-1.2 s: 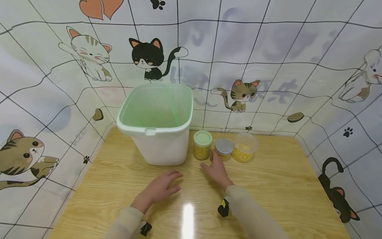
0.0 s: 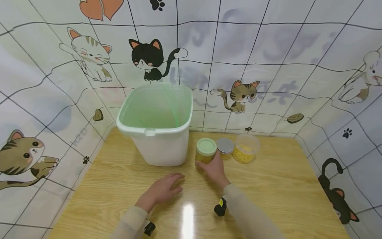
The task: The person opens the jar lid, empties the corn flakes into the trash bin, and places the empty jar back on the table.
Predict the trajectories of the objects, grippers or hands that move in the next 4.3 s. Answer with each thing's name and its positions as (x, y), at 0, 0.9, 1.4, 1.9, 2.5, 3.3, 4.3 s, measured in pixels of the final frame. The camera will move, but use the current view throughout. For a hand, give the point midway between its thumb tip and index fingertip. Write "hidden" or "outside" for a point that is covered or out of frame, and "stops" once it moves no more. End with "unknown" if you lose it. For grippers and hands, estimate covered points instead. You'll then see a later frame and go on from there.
clear glass jar: (205, 156) (214, 180) (214, 185) (213, 180) (212, 182) (214, 178) (212, 182)
light green jar lid: (207, 147) (212, 169) (211, 175) stops
left hand: (185, 182) (213, 169) (220, 179) (221, 172) (217, 174) (220, 168) (217, 173)
right hand: (207, 154) (212, 175) (210, 181) stops

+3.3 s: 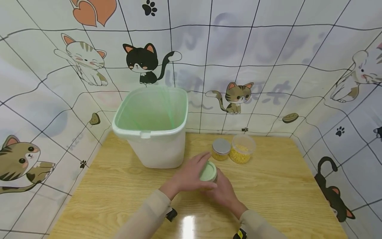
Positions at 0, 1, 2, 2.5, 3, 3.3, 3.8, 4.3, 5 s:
clear glass jar: (211, 179) (209, 183) (209, 184) (209, 183) (212, 180) (215, 178) (220, 173) stops
light green jar lid: (208, 171) (206, 173) (206, 175) (205, 172) (203, 168) (198, 168) (193, 177) (198, 181) (198, 177)
left hand: (216, 169) (212, 174) (212, 177) (213, 173) (209, 168) (204, 169) (199, 177) (201, 179) (200, 175)
right hand: (207, 178) (207, 179) (207, 181) (207, 181) (209, 180) (215, 179) (221, 176) stops

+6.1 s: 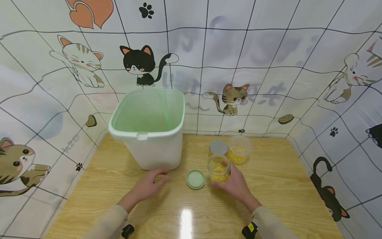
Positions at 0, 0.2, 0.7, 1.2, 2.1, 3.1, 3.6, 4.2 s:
clear glass jar: (219, 169) (218, 166) (214, 153) (208, 132) (198, 111) (184, 98) (181, 97) (177, 97)
left hand: (171, 175) (157, 174) (118, 153) (109, 120) (115, 118) stops
right hand: (219, 172) (218, 169) (215, 156) (210, 134) (203, 115) (195, 95) (193, 93) (189, 92)

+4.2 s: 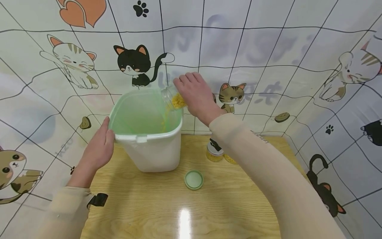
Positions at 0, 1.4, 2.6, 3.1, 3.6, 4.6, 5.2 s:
clear glass jar: (174, 97) (169, 97) (164, 98) (160, 98) (160, 98) (171, 94) (194, 99)
right hand: (186, 92) (182, 91) (173, 90) (169, 88) (167, 86) (181, 86) (204, 98)

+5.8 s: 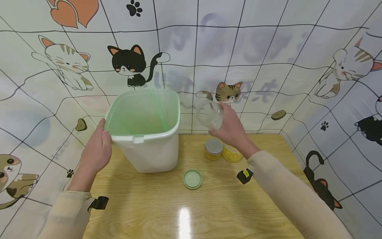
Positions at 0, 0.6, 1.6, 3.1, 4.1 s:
clear glass jar: (210, 115) (212, 155) (207, 169) (204, 171) (204, 171)
right hand: (216, 118) (214, 158) (207, 172) (222, 160) (217, 152)

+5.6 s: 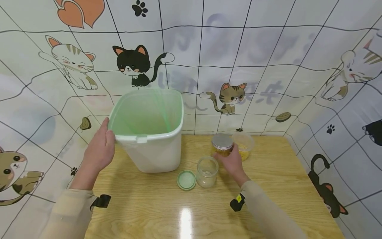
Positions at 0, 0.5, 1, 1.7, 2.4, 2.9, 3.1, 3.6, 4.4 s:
silver-lidded jar of corn flakes: (222, 145) (227, 141) (227, 141) (230, 144) (210, 162) (202, 175) (201, 176) (201, 175) (204, 174)
left hand: (109, 122) (107, 122) (110, 151) (165, 177) (202, 158) (208, 175) (208, 178) (209, 178) (211, 174)
right hand: (225, 148) (230, 144) (231, 143) (231, 146) (211, 165) (201, 176) (200, 177) (201, 178) (205, 176)

